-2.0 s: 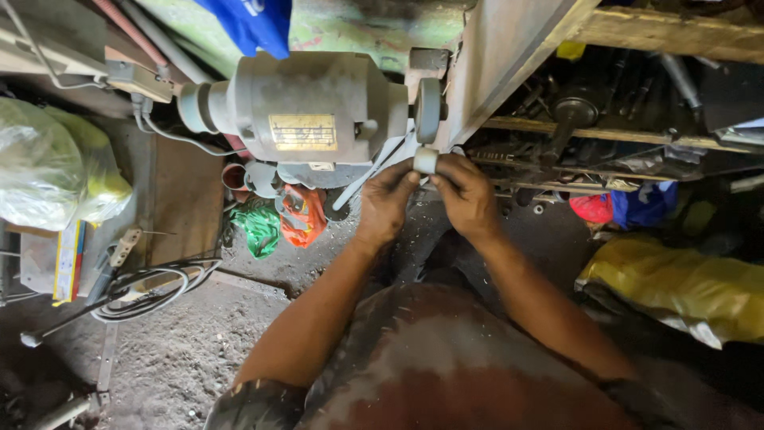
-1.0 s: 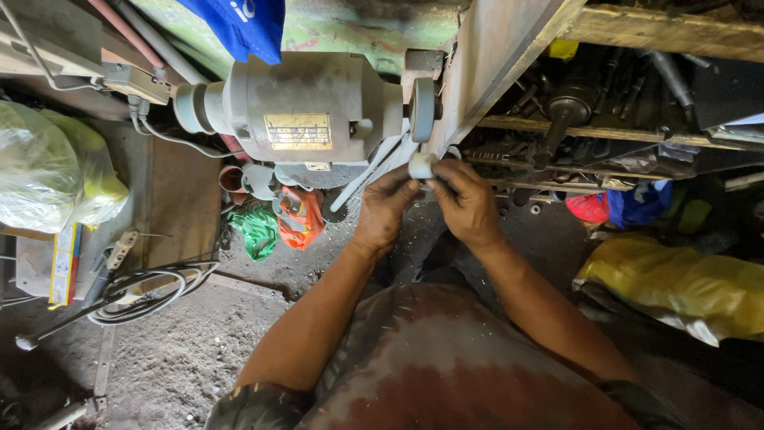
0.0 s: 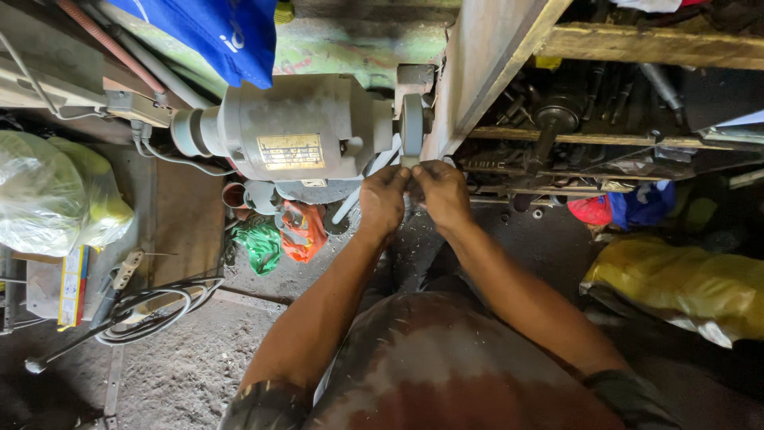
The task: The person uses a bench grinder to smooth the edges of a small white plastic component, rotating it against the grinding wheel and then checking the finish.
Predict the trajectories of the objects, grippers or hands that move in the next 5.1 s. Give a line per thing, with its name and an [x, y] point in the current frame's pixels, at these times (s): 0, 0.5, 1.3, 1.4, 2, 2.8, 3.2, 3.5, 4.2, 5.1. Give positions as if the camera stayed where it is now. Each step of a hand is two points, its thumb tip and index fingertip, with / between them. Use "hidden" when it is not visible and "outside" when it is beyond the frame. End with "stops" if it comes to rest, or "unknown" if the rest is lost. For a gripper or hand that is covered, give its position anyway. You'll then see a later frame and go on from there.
small white plastic bushing: [409, 162] [409, 160] [410, 160] [410, 161] [404, 161] [410, 162] [410, 163] [413, 175] [407, 200] [410, 171]
left hand: [412, 170]/[412, 168] [412, 167]/[412, 167] [413, 172]/[413, 172] [414, 172]/[415, 172] [410, 168]/[411, 168] [416, 169]/[416, 167] [415, 175]/[417, 171] [412, 190]/[409, 179] [404, 211]/[406, 196] [413, 178]/[411, 173]
right hand: [414, 168]/[410, 171] [410, 166]/[408, 168] [408, 167]/[410, 169] [409, 168]/[410, 169] [405, 168]/[405, 169] [410, 169]/[410, 169] [410, 174]/[409, 173] [415, 186]/[418, 182] [422, 214]/[415, 209] [413, 184]/[413, 183]

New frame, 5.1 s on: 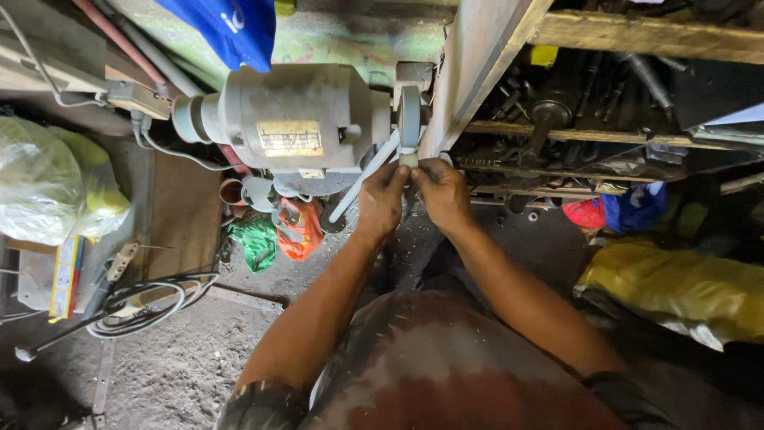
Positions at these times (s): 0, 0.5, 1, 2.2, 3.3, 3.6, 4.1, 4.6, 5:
left hand: [411, 167]/[409, 163] [407, 161]/[407, 159] [411, 160]/[413, 158] [409, 158]/[409, 158] [409, 181]/[408, 171] [405, 183]/[403, 167] [395, 179]/[398, 164] [411, 174]/[413, 161] [410, 165]/[410, 159]

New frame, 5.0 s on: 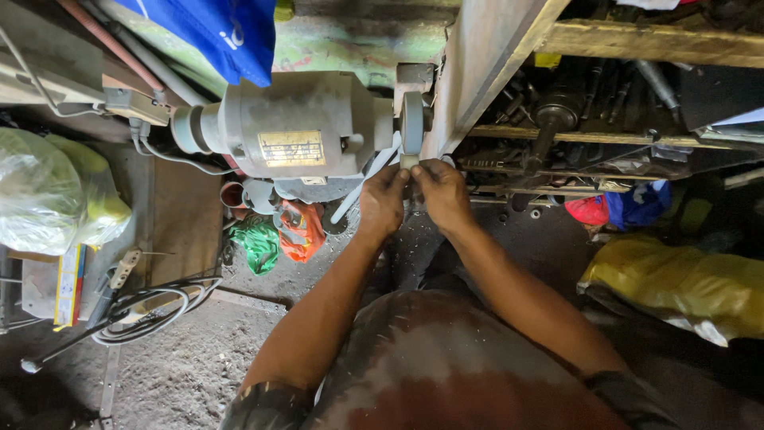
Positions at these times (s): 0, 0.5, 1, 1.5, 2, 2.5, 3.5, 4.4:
small white plastic bushing: [408, 161] [411, 160] [411, 160] [410, 155] [411, 160] [411, 160] [409, 160] [421, 207]
left hand: [414, 172]/[414, 166] [417, 170]/[418, 165] [412, 166]/[412, 165] [412, 161]/[412, 164] [414, 168]/[414, 166] [413, 170]/[414, 166] [415, 171]/[415, 167] [414, 223]/[417, 194]
right hand: [413, 170]/[409, 172] [414, 170]/[411, 171] [412, 167]/[409, 170] [410, 162]/[408, 164] [414, 168]/[411, 169] [413, 170]/[410, 171] [410, 172]/[406, 172] [430, 207]/[425, 197]

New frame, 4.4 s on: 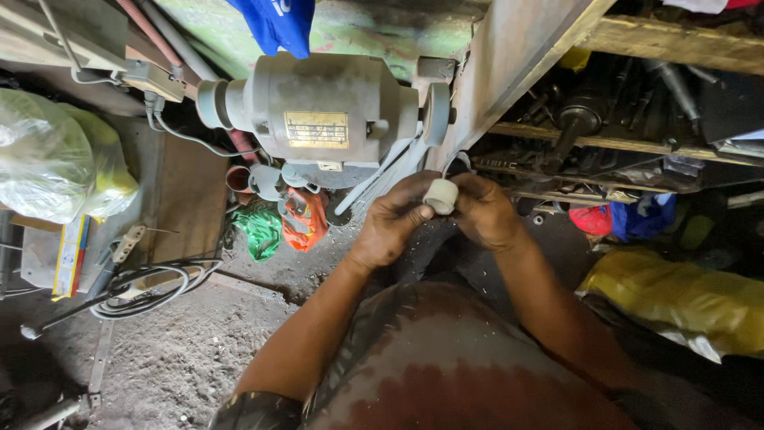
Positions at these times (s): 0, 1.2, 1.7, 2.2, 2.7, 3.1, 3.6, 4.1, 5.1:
small white plastic bushing: [441, 196] [434, 172] [431, 153] stops
left hand: [434, 211]/[438, 183] [434, 183]/[434, 174] [434, 162]/[434, 158] [433, 157]/[433, 155] [431, 157]/[429, 158] [437, 158]/[436, 158] stops
right hand: [448, 198]/[444, 187] [432, 186]/[428, 182] [430, 161]/[428, 161] stops

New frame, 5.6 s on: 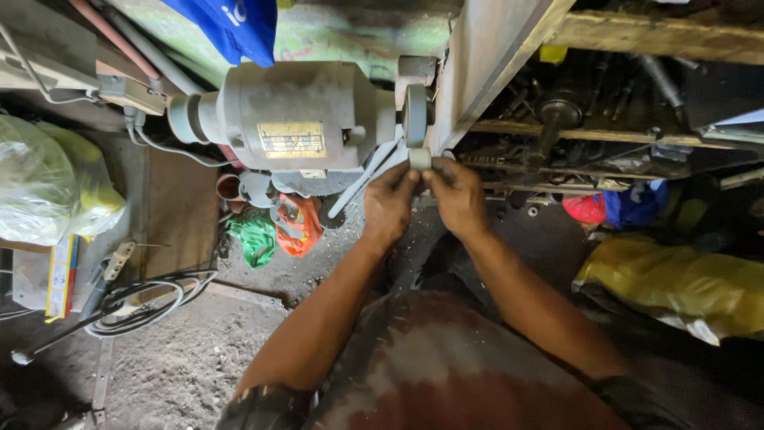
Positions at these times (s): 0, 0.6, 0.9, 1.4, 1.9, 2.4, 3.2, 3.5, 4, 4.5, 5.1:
small white plastic bushing: [419, 159] [417, 158] [416, 152] [417, 154] [419, 157] [416, 160] [417, 154] [422, 173] [429, 186] [417, 188] [419, 157]
left hand: [424, 174]/[422, 161] [424, 166]/[421, 161] [422, 159]/[421, 158] [419, 164]/[419, 161] [426, 171]/[424, 161] [423, 172]/[422, 159] [420, 167]/[421, 160] [420, 185]/[418, 174] [402, 232]/[388, 205] [410, 221]/[398, 193] [420, 171]/[421, 162]
right hand: [424, 172]/[421, 167] [420, 169]/[418, 166] [416, 163]/[417, 164] [414, 164]/[413, 163] [423, 171]/[420, 163] [419, 176]/[415, 168] [418, 165]/[416, 161] [420, 187]/[422, 177] [437, 200]/[432, 195] [430, 198]/[427, 188] [420, 164]/[419, 164]

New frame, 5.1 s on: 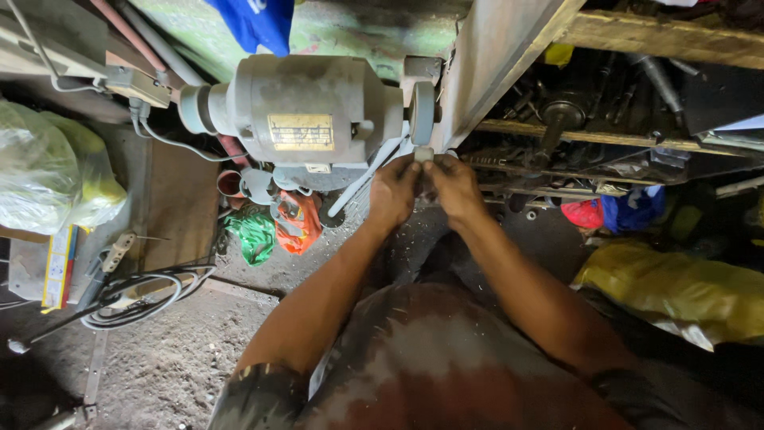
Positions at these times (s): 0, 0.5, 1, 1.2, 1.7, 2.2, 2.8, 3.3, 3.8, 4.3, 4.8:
left hand: [423, 167]/[425, 159] [418, 155]/[420, 157] [422, 158]/[423, 156] [427, 160]/[429, 156] [430, 162]/[432, 152] [427, 183]/[422, 170] [419, 163]/[417, 155] [422, 154]/[419, 155] [424, 158]/[422, 156] [427, 158]/[426, 156] [428, 168]/[420, 158]
right hand: [424, 160]/[422, 161] [421, 154]/[419, 158] [421, 157]/[418, 157] [423, 160]/[419, 158] [427, 164]/[421, 158] [430, 178]/[424, 171] [423, 163]/[420, 165] [423, 152]/[423, 156] [424, 155]/[422, 156] [424, 162]/[422, 164] [432, 167]/[427, 161]

